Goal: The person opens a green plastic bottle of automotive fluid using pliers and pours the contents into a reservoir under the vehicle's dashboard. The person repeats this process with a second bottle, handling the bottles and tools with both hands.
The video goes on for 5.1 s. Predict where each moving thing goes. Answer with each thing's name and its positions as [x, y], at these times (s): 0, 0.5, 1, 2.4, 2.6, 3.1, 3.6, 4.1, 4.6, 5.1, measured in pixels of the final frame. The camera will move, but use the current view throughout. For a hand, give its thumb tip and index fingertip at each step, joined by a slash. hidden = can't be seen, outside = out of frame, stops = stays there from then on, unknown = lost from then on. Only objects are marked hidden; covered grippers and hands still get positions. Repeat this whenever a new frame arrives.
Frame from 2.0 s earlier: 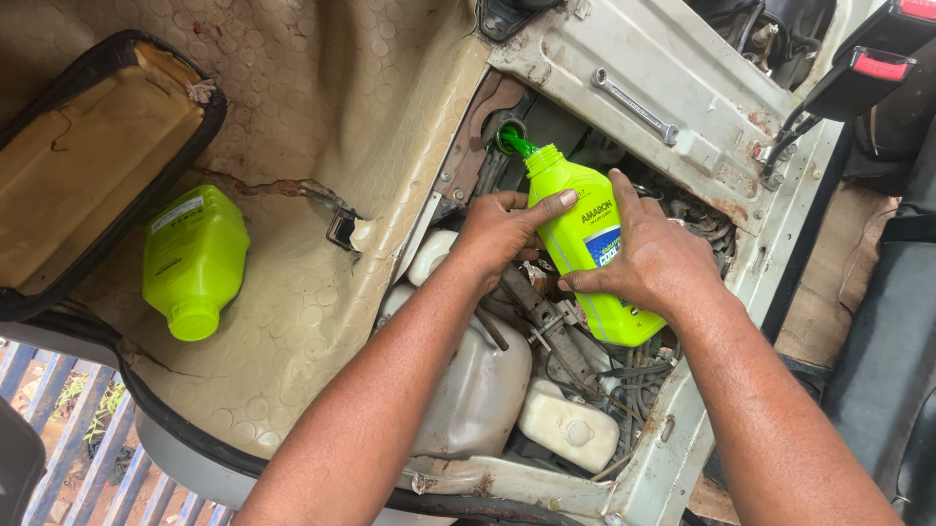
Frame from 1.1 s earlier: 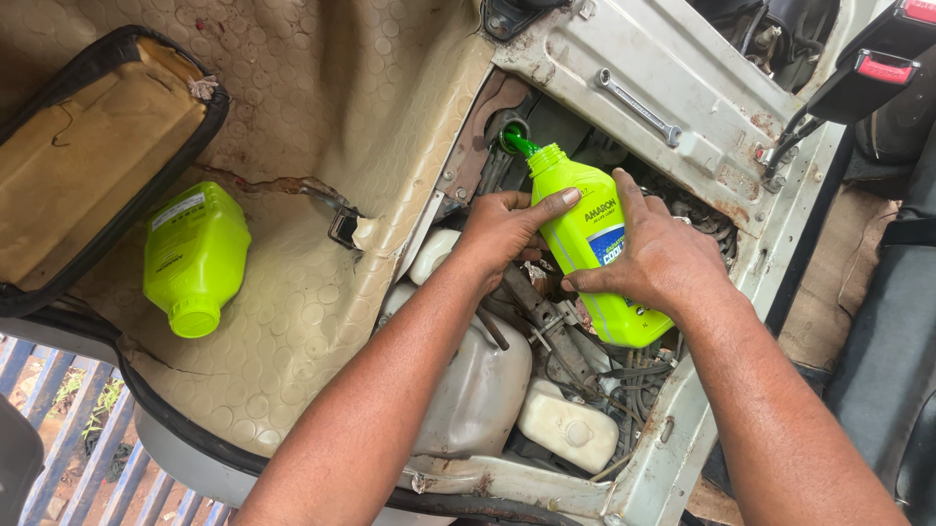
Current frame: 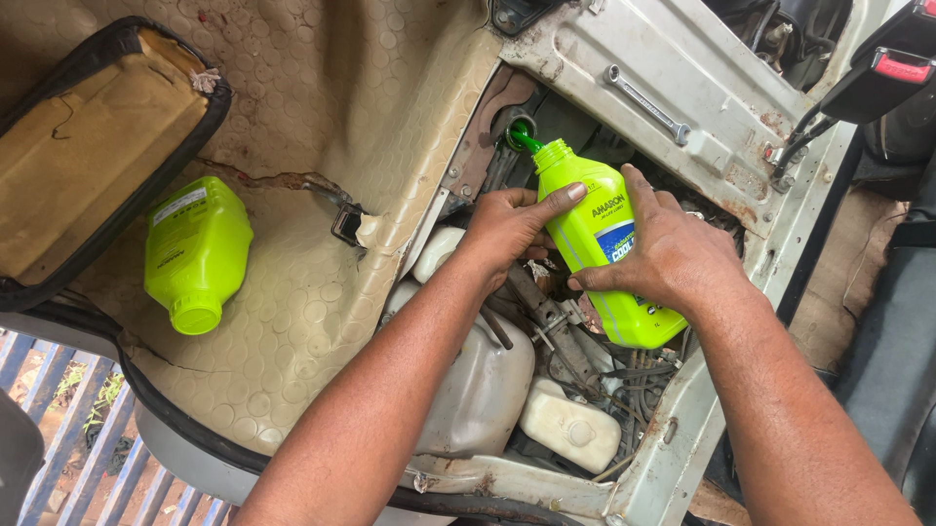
green plastic coolant bottle: [604, 241] [607, 242] [608, 240] [613, 231] [613, 228] [613, 222] [608, 224] [579, 229] [643, 307] [675, 341]
green plastic seal ring: hidden hidden hidden hidden hidden [525, 134] [525, 131] [523, 136] [504, 132] [213, 454]
left hand: [576, 194]/[561, 212] [576, 191]/[562, 211] [575, 189]/[561, 210] [563, 176]/[561, 207] [559, 173]/[560, 206] [513, 148]/[549, 173] [520, 125]/[509, 116] [502, 122]/[496, 123] [489, 112]/[488, 110] [195, 455]/[182, 446]
right hand: [580, 294]/[637, 164] [581, 293]/[639, 161] [579, 295]/[643, 157] [579, 281]/[637, 142] [581, 277]/[631, 138] [584, 268]/[620, 131] [579, 270]/[621, 139] [546, 274]/[638, 188] [578, 311]/[707, 297] [571, 337]/[648, 307]

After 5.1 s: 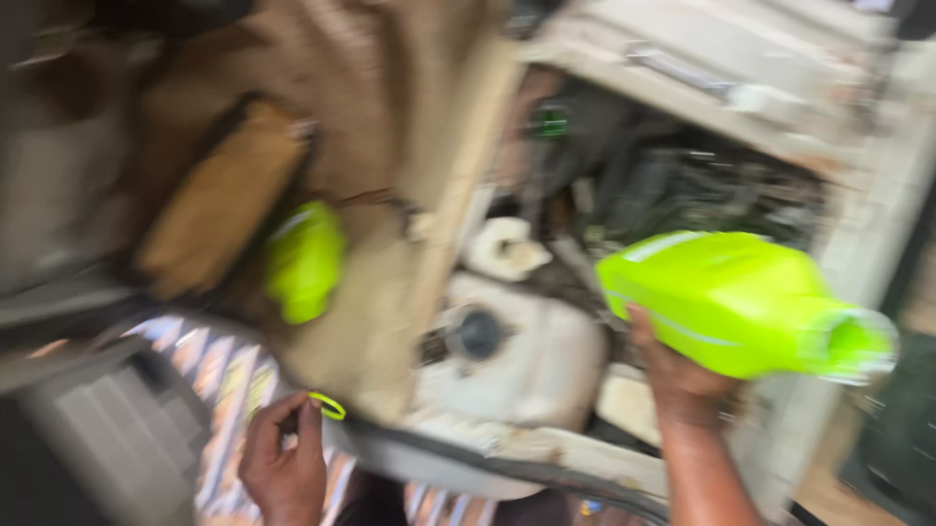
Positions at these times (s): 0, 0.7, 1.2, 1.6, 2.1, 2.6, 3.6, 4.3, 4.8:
green plastic coolant bottle: [731, 304] [537, 356] [401, 358] [427, 328] [420, 299] [435, 321] [455, 245] [415, 126] [415, 126]
green plastic coolant bottle: [304, 260] [304, 260] [304, 260] [304, 260] [304, 260] [304, 260] hidden [314, 251] [348, 379]
green bottle cap: hidden outside outside outside [408, 379] [482, 396] [520, 292] [394, 208] [394, 208]
green bottle cap: [300, 307] hidden hidden hidden hidden hidden hidden [322, 307] [357, 486]
left hand: [314, 406]/[305, 397] [425, 457]/[367, 398] [323, 512]/[169, 501] [326, 465]/[210, 424] [307, 417]/[223, 388] [321, 433]/[299, 378] [338, 332]/[347, 264] [297, 299]/[335, 281] [363, 461]/[353, 397]
right hand: [623, 307]/[699, 272] [440, 469]/[447, 402] outside outside [390, 454]/[333, 391] [429, 458]/[433, 362] [448, 353]/[467, 298] [308, 407]/[324, 380] outside/[399, 425]

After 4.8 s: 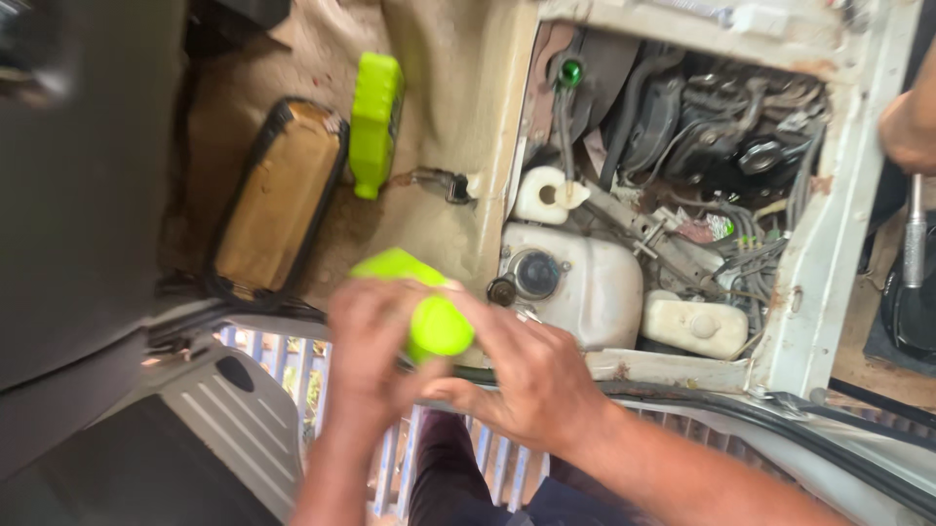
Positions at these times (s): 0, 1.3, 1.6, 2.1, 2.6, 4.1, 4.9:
green plastic coolant bottle: [409, 297] outside outside outside outside outside [642, 521]
green bottle cap: [440, 327] hidden hidden hidden [597, 336] [583, 359] [570, 347]
left hand: [442, 358]/[417, 298] [633, 464]/[619, 388] [627, 416]/[633, 367] [620, 470]/[641, 381] [611, 460]/[632, 382] [556, 421]/[565, 358] [526, 418]/[519, 357]
right hand: [436, 391]/[460, 289] [654, 418]/[682, 409] [656, 371]/[678, 373] [684, 422]/[703, 416] [664, 428]/[691, 417] [616, 433]/[627, 404] [574, 388]/[598, 359]

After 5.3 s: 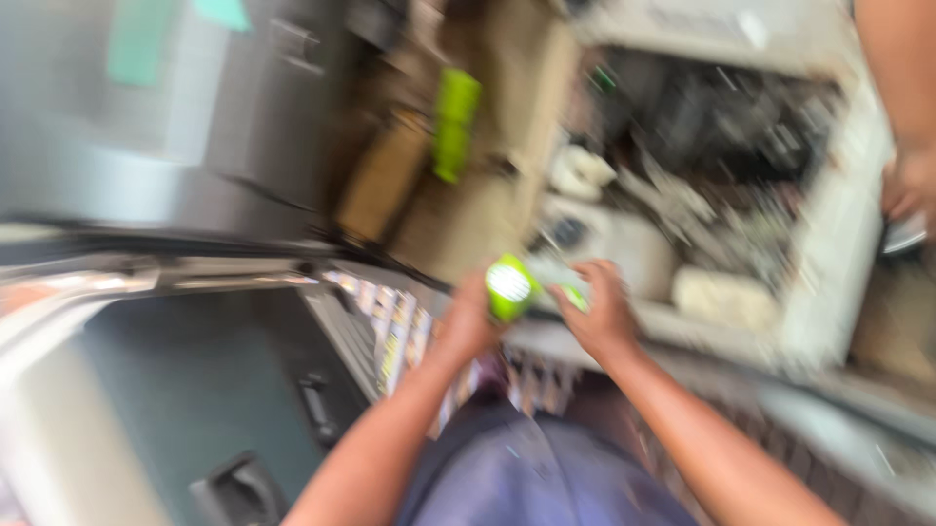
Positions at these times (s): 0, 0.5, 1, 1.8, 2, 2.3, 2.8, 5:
green plastic coolant bottle: [507, 289] [522, 330] [512, 280] [483, 287] [479, 287] [480, 286] [479, 286] [482, 305]
green bottle cap: [576, 297] [562, 296] [548, 295] stops
teal-handled needle-nose pliers: [173, 22] [206, 56] [347, 147] [567, 289] [568, 287] [570, 255] [553, 252] hidden
left hand: [519, 318]/[498, 256] [534, 355]/[517, 296] [516, 308]/[505, 245] [518, 290]/[505, 269] [516, 288]/[498, 253] [516, 287]/[504, 258] [513, 286]/[499, 257] [523, 303]/[496, 274]
right hand: [547, 283]/[571, 260] [217, 37]/outside unknown

